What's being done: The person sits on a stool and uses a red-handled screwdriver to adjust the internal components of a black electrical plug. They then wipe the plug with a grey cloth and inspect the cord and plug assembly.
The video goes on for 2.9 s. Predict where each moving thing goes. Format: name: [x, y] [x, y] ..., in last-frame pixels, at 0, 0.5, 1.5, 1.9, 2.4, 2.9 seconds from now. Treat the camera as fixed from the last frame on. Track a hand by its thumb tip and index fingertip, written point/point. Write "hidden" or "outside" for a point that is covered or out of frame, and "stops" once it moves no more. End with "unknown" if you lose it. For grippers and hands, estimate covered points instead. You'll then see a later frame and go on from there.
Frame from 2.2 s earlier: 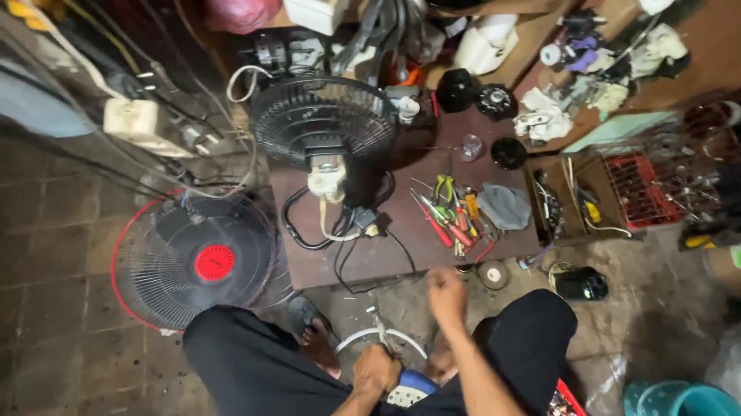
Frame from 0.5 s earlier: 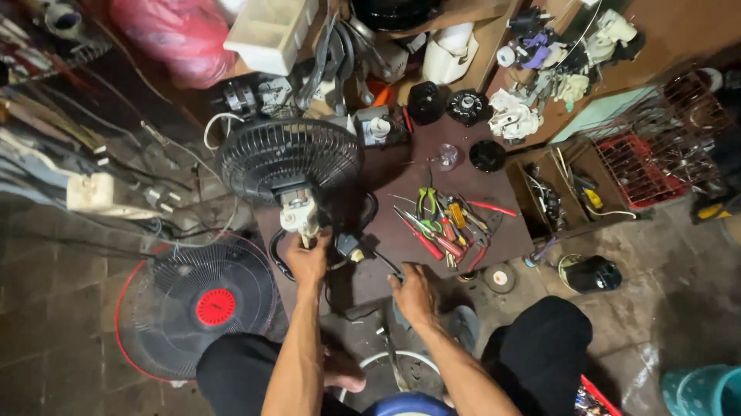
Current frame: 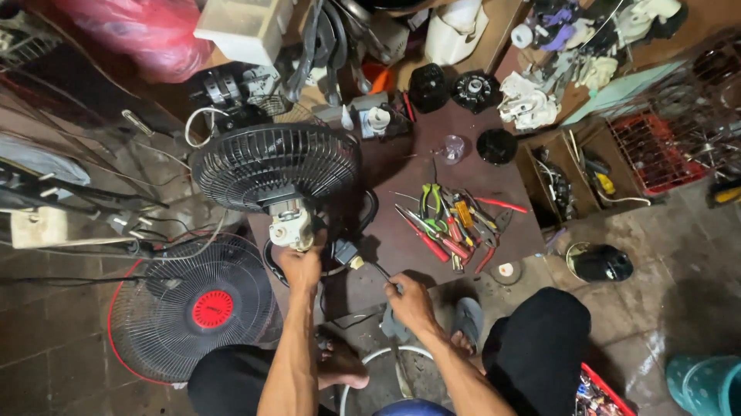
grey cloth: [397, 325] [419, 355] [406, 374] [402, 379] [414, 367] [423, 321]
black electrical plug with cord: [373, 265] [382, 267] [387, 377] [401, 387] [413, 391] [381, 361]
left hand: [326, 232]/[315, 230] [315, 248]/[297, 240] [386, 377]/[388, 403] [396, 394]/outside [409, 396]/[420, 385] [381, 375]/[383, 366]
right hand: [388, 285]/[388, 281] [413, 313]/[411, 315] [433, 333]/[409, 323] [401, 380]/[399, 375] [416, 389]/[418, 340] [430, 290]/[438, 288]

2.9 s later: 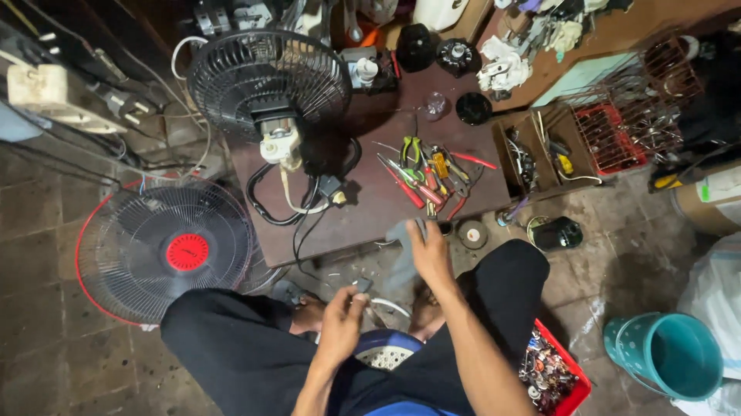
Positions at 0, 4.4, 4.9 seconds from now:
grey cloth: [402, 254] [377, 176] [377, 176]
black electrical plug with cord: [362, 285] [367, 319] [363, 298]
red-handled brush tool: [472, 161] [480, 159] [422, 301]
left hand: [362, 296]/[363, 292] [379, 321]/[370, 316] [364, 307]/[361, 288]
right hand: [411, 224]/[417, 228] [487, 168]/[484, 158] [433, 315]/[429, 299]

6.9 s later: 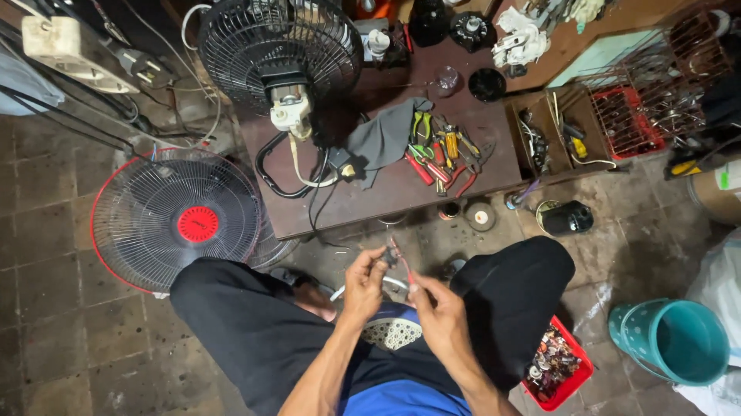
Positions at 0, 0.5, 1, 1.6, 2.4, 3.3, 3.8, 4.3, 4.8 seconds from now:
black electrical plug with cord: [389, 257] [376, 241] [385, 260] [391, 257] [388, 261] [380, 259] [374, 233] [384, 244] [388, 244]
left hand: [385, 261]/[389, 250] [372, 250]/[375, 238] [387, 263]/[377, 258] [384, 265]/[374, 268] [382, 267]/[376, 272] [363, 273]/[366, 273] [362, 251]/[347, 247] [365, 257]/[366, 259] [372, 260]/[372, 269]
right hand: [414, 287]/[410, 272] [422, 290]/[419, 274] [424, 286]/[417, 270] [421, 286]/[413, 273] [422, 283]/[414, 271] [423, 287]/[415, 270] [438, 291]/[430, 275] [420, 289]/[411, 275] [411, 287]/[404, 271]

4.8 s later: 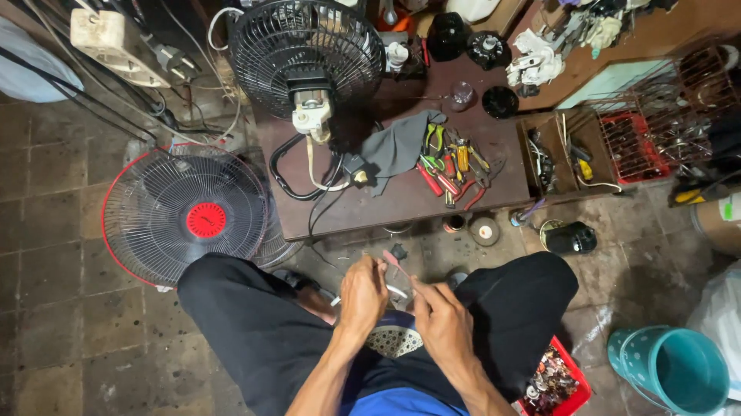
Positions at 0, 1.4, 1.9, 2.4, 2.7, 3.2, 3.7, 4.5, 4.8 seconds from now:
black electrical plug with cord: [397, 252] [396, 241] [398, 244] [395, 247] [384, 236] [391, 237] [402, 241] stops
red-handled brush tool: [403, 270] [417, 270] [424, 262] [421, 261] [418, 271] [419, 262] [417, 262] [420, 273] [432, 268]
left hand: [381, 266]/[380, 276] [384, 259]/[386, 262] [385, 265]/[384, 270] [384, 266]/[382, 282] [372, 257]/[381, 260] [377, 254]/[387, 266] [390, 260]/[399, 272] stops
right hand: [418, 295]/[413, 279] [430, 294]/[426, 279] [438, 287]/[435, 273] [436, 285]/[432, 271] [432, 290]/[427, 277] [432, 285]/[427, 272] [433, 289]/[427, 275] [438, 296]/[431, 284] [448, 289]/[445, 276]

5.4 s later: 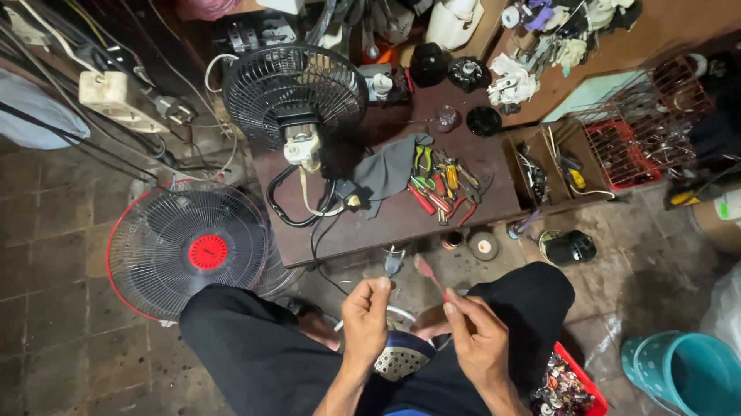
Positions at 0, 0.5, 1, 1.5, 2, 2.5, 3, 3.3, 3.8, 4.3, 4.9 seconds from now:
black electrical plug with cord: [393, 263] [386, 266] [378, 271] [376, 269] [405, 285] [405, 276] [403, 274] [397, 268] [393, 266] [399, 264] [384, 261]
red-handled brush tool: [437, 283] [419, 285] [399, 282] [420, 277] [425, 285] [426, 285] [430, 292] [430, 294] [424, 290] [417, 289] [427, 291]
left hand: [383, 282]/[393, 289] [379, 284]/[385, 279] [369, 283]/[371, 273] [365, 279]/[378, 284] [396, 282]/[406, 290] [395, 281]/[400, 291] [394, 283]/[397, 288] [387, 279]/[394, 290] [381, 274]/[394, 287] [389, 276]/[399, 285] [370, 274]/[380, 281]
right hand: [448, 309]/[445, 294] [434, 311]/[429, 296] [421, 307]/[416, 290] [438, 304]/[435, 283] [442, 311]/[434, 290] [446, 309]/[438, 293] [444, 313]/[440, 298] [448, 316]/[442, 301] [438, 312]/[434, 297] [432, 313]/[427, 297] [444, 311]/[437, 297]

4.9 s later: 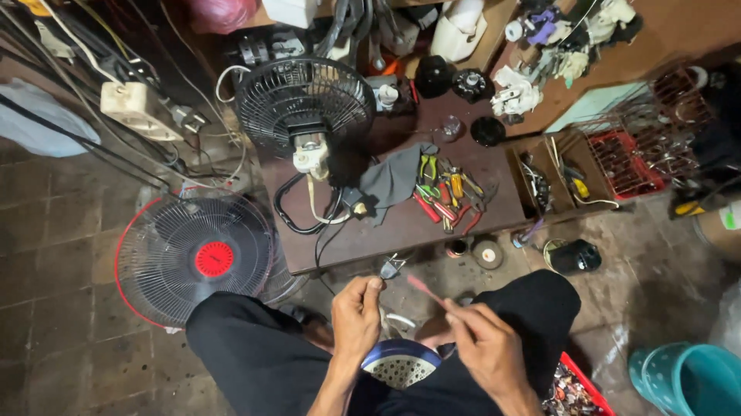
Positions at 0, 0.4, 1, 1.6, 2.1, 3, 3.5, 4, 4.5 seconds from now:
grey cloth: [391, 178] [391, 178] [391, 178] [391, 178] [388, 182] [363, 275] [363, 279] [346, 284] [349, 294]
black electrical plug with cord: [390, 268] [397, 293] [389, 275] [364, 285] [353, 269] [379, 274] [368, 272] [379, 276] [383, 306]
red-handled brush tool: [434, 297] [412, 287] [442, 285] [452, 171] [455, 199] stops
left hand: [376, 280]/[386, 288] [394, 292]/[397, 304] [375, 287]/[381, 295] [365, 300]/[368, 305] [355, 284]/[360, 285] [374, 298]/[386, 279] [366, 291]/[377, 301] [389, 298]/[390, 323] [381, 303]/[386, 327]
right hand: [451, 318]/[444, 304] [430, 312]/[421, 302] [454, 305]/[450, 291] [442, 195]/[445, 179] [402, 195]/[402, 189] [380, 277]/[377, 286] [402, 259]/[392, 272] [382, 282]/[380, 292] [390, 271]/[390, 280]

